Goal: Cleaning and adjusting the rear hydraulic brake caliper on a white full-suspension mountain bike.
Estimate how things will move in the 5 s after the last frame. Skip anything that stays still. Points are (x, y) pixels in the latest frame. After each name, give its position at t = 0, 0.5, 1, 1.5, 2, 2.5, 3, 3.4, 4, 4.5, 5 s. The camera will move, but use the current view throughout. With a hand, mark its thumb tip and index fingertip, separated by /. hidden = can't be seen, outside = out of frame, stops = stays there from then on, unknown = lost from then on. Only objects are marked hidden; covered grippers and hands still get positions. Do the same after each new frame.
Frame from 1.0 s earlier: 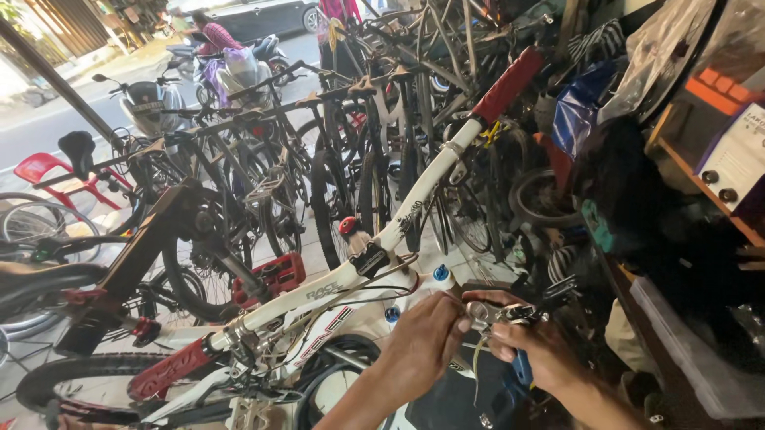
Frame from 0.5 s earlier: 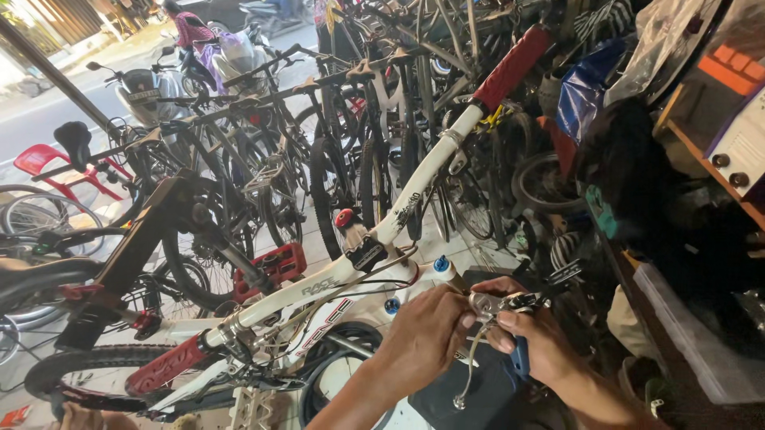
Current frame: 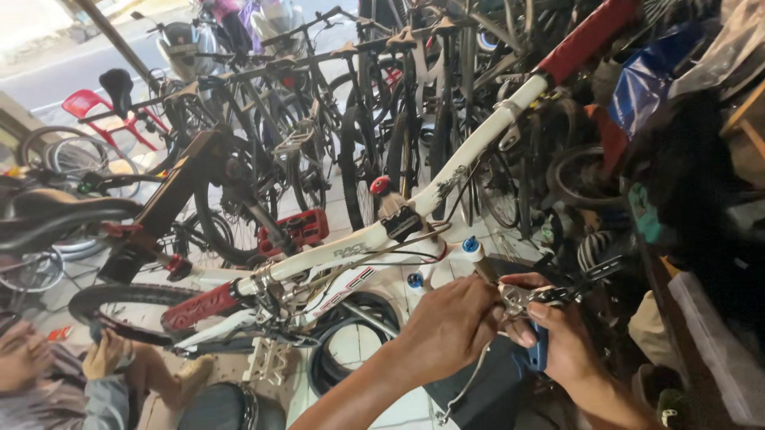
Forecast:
silver brake caliper with short hose: (524, 299) (512, 306) (513, 311) (510, 311) (506, 306) (502, 308) (502, 307) (506, 313) (503, 314) (497, 317) (494, 325)
blue-handled tool: (538, 346) (528, 354) (527, 358) (523, 359) (521, 355) (522, 355) (519, 355) (522, 361) (523, 361) (513, 364) (511, 372)
left hand: (499, 313)/(495, 305) (487, 319)/(480, 311) (487, 321)/(475, 323) (492, 313)/(474, 318) (487, 315)/(476, 308) (486, 312)/(472, 319) (479, 317)/(467, 321) (483, 316)/(472, 317) (478, 316)/(467, 315) (474, 325)/(464, 307) (462, 314)/(474, 308)
right hand: (532, 308)/(504, 285) (524, 313)/(493, 289) (521, 321)/(493, 292) (516, 320)/(489, 293) (514, 317)/(488, 290) (517, 316)/(492, 290) (513, 317)/(489, 291) (516, 318)/(492, 293) (514, 319)/(492, 294) (504, 327)/(484, 299) (506, 333)/(486, 310)

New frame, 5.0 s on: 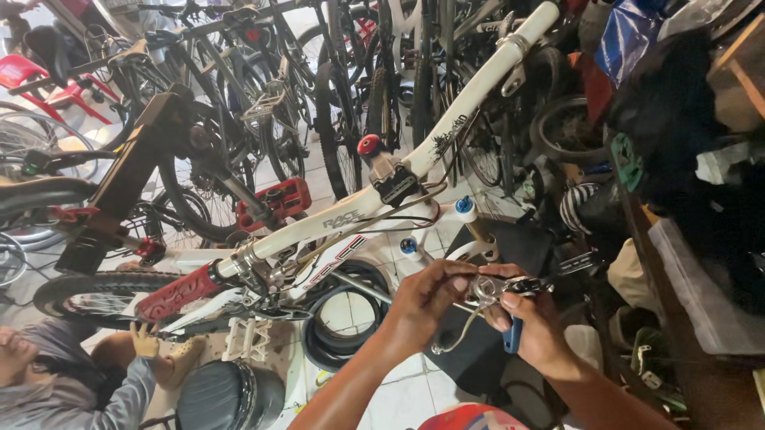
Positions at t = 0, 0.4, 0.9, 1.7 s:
silver brake caliper with short hose: (494, 288) (497, 292) (503, 284) (514, 271)
blue-handled tool: (512, 333) (509, 338) (517, 333) (523, 322)
left hand: (462, 280)/(473, 273) (475, 273)/(454, 286) (484, 264)/(463, 272) (496, 244)/(477, 255)
right hand: (506, 296)/(483, 273) (507, 302)/(484, 276) (517, 292)/(493, 267) (524, 276)/(501, 252)

